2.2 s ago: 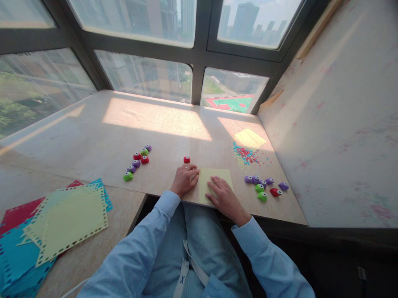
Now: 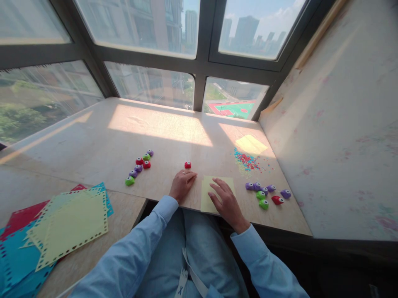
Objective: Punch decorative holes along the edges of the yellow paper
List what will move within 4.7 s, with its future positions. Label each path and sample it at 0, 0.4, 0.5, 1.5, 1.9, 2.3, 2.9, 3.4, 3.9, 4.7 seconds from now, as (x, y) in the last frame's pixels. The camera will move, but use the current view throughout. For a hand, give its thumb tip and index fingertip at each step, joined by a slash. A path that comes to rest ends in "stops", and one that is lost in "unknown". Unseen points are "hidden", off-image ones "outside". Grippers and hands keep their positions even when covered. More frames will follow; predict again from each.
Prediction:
red craft punch: (188, 165) (188, 165) (188, 165) (188, 165) (188, 165) (188, 165) (188, 165) (188, 165) (192, 170) (233, 183)
left hand: (195, 176)/(198, 176) (196, 177)/(199, 174) (195, 178)/(200, 175) (196, 177)/(198, 180) (196, 177)/(198, 179) (196, 177)/(198, 180) (184, 171)/(185, 166) (189, 167)/(187, 164) (195, 173)/(192, 170) (225, 194)/(225, 183)
right hand: (211, 192)/(208, 184) (201, 184)/(199, 175) (200, 182)/(198, 171) (203, 178)/(201, 171) (210, 175)/(208, 169) (252, 163)/(247, 159) (226, 176)/(220, 168) (225, 186)/(218, 179) (213, 188)/(209, 179) (230, 185)/(229, 180)

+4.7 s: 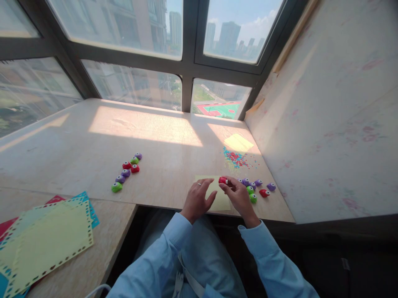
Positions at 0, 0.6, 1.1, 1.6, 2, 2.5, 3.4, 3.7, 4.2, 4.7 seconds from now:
right hand: (220, 183)/(220, 178) (230, 178)/(224, 176) (230, 177)/(223, 175) (229, 176)/(223, 174) (229, 177)/(222, 173) (225, 177)/(220, 172) (224, 176)/(221, 175) stops

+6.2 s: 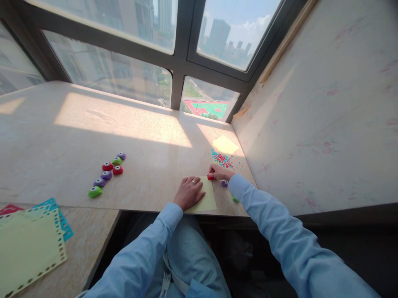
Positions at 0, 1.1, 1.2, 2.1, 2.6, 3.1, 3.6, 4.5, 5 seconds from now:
red craft punch: (211, 176) (211, 176) (211, 176) (211, 176) (220, 172) hidden hidden hidden hidden
right hand: (211, 177)/(210, 174) (210, 177)/(208, 174) (210, 177)/(208, 174) (211, 179)/(207, 174) (220, 173)/(217, 171) (213, 177)/(210, 177) stops

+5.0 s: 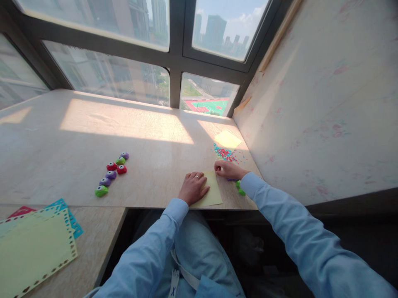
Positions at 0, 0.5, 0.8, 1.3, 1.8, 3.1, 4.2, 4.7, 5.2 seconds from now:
left hand: (209, 187)/(207, 182) (209, 187)/(207, 182) (209, 187)/(207, 182) (209, 187)/(207, 182) (208, 187)/(207, 182) (209, 187)/(207, 182) (203, 176)/(205, 175) (210, 171)/(211, 170) (211, 171)/(211, 171)

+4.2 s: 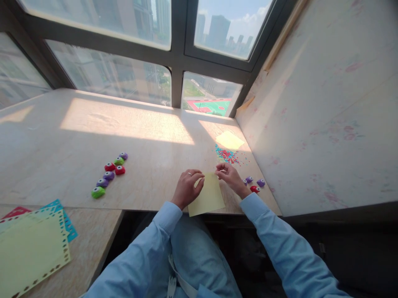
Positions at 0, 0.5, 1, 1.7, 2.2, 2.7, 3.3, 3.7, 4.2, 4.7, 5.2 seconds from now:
left hand: (203, 179)/(205, 178) (211, 173)/(211, 172) (211, 173)/(212, 173) (211, 175)/(212, 178) (212, 178)/(212, 182) (210, 180)/(209, 183) (207, 181)/(207, 184) (205, 176)/(205, 180) (198, 172)/(199, 171) (199, 183)/(200, 178) (199, 184)/(200, 178)
right hand: (215, 172)/(217, 168) (215, 172)/(217, 168) (214, 173)/(216, 168) (216, 174)/(219, 170) (214, 180)/(216, 175) (213, 181)/(215, 175) (213, 181)/(217, 172) (221, 169)/(225, 163) (229, 156)/(231, 152) (216, 170)/(210, 164) (210, 175)/(204, 168)

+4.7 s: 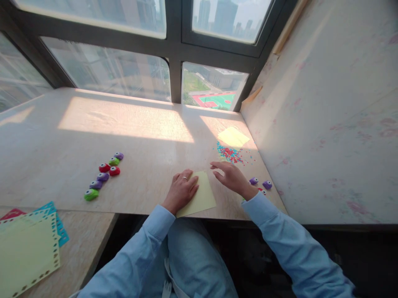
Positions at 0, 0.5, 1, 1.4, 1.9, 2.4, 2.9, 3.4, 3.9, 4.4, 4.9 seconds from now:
green craft punch: (91, 195) (91, 195) (91, 195) (91, 195) (99, 196) (134, 192) (166, 185) (175, 183) stops
left hand: (197, 185)/(199, 180) (197, 186)/(198, 179) (154, 183)/(156, 176) (95, 202)/(81, 196) (99, 200)/(96, 192) (134, 195)/(135, 188) (165, 189)/(168, 182) (176, 188)/(175, 180) (181, 191)/(176, 179) stops
right hand: (216, 171)/(209, 164) (210, 176)/(203, 169) (208, 179)/(205, 173) (207, 181)/(206, 175) (204, 184)/(206, 174) (205, 183)/(205, 174) (205, 182)/(204, 173) (211, 182)/(209, 177) (211, 191)/(213, 181) (218, 186)/(214, 185) (212, 182)/(205, 184)

